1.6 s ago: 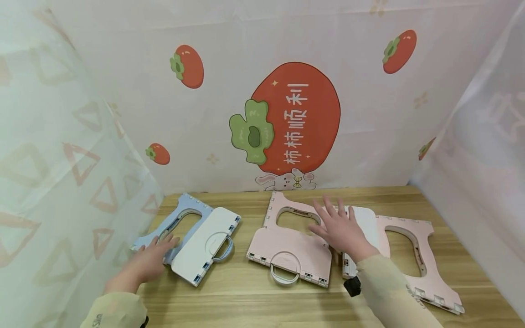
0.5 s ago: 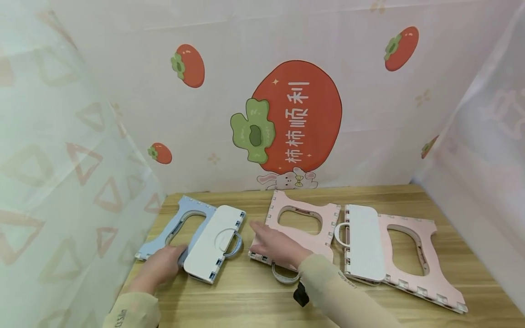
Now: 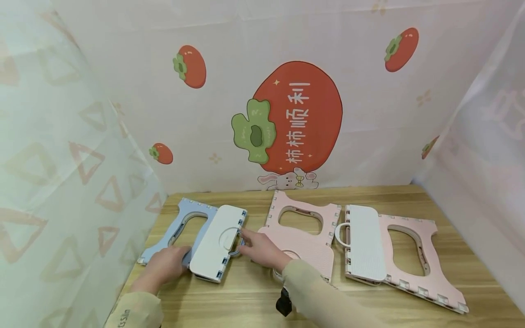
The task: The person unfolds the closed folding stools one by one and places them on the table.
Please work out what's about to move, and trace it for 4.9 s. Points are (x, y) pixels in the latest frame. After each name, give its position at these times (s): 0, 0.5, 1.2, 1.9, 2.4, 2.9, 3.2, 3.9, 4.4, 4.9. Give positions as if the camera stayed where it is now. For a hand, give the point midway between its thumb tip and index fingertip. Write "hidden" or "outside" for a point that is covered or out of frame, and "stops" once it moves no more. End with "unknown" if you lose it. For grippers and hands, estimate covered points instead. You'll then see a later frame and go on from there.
left hand: (183, 262) (187, 264) (191, 266) stops
right hand: (234, 238) (233, 240) (234, 243) (236, 242) (239, 234) (245, 238) (249, 233) (252, 223) stops

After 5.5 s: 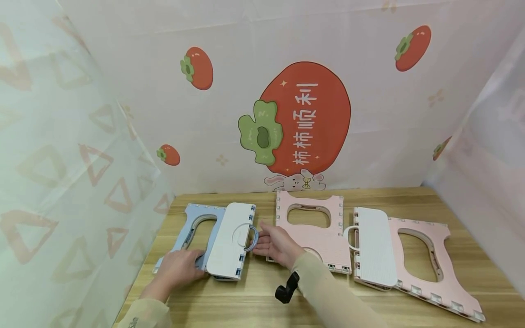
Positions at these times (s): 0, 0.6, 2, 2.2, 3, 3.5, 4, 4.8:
blue and white folding stool: (211, 239) (220, 234) (228, 224) (230, 223) (231, 221) (231, 219) (231, 218) (232, 215)
left hand: (201, 266) (207, 261) (215, 255) (216, 254) (219, 252) (219, 250) (222, 248) (228, 246)
right hand: (254, 230) (256, 225) (256, 207) (257, 204) (256, 197) (250, 193) (247, 190) (240, 184)

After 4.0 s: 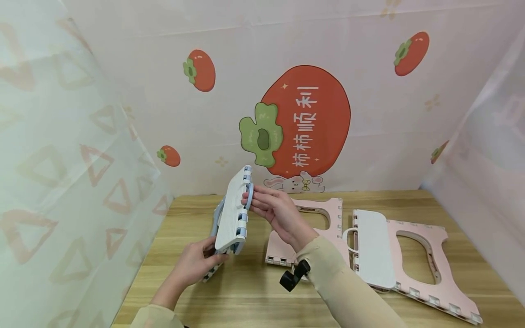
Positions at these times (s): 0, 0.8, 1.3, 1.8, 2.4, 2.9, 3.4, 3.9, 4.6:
right hand: (247, 191) (241, 185) (237, 187) (241, 199) (238, 222) (235, 232) (234, 237) (226, 244) (229, 248)

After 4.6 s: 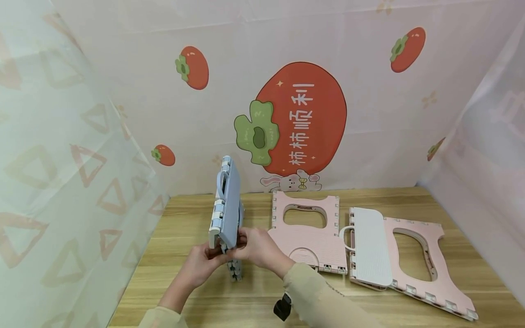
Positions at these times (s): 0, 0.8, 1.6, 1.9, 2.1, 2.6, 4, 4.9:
blue and white folding stool: (226, 214) (228, 215) (227, 216) (226, 217) (225, 217) (223, 219) (219, 222) (218, 224)
left hand: (227, 248) (226, 250) (220, 252) (216, 251) (214, 251) (209, 254) (200, 255) (196, 256)
right hand: (225, 248) (227, 247) (232, 247) (232, 248) (233, 248) (233, 248) stops

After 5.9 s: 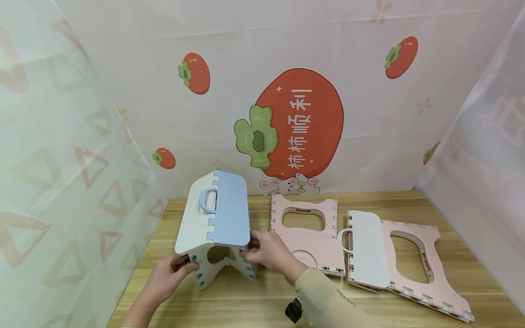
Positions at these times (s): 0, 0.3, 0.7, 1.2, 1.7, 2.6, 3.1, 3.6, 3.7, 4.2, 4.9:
left hand: (194, 258) (193, 258) (192, 259) (162, 236) (178, 217) (200, 219) stops
right hand: (237, 251) (237, 251) (237, 250) (252, 227) (242, 215) (222, 221) (223, 222) unknown

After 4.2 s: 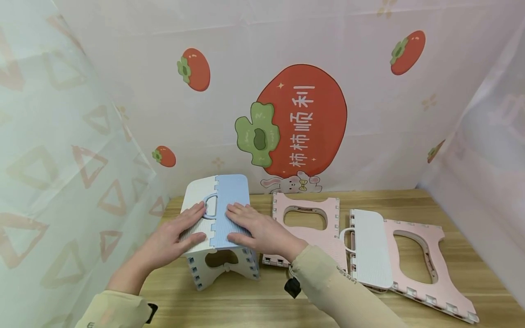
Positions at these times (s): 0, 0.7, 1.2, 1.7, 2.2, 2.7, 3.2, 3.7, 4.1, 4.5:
left hand: (200, 223) (202, 222) (205, 226) (232, 252) (237, 254) (222, 253) (201, 246) (195, 244) (191, 241) (188, 239)

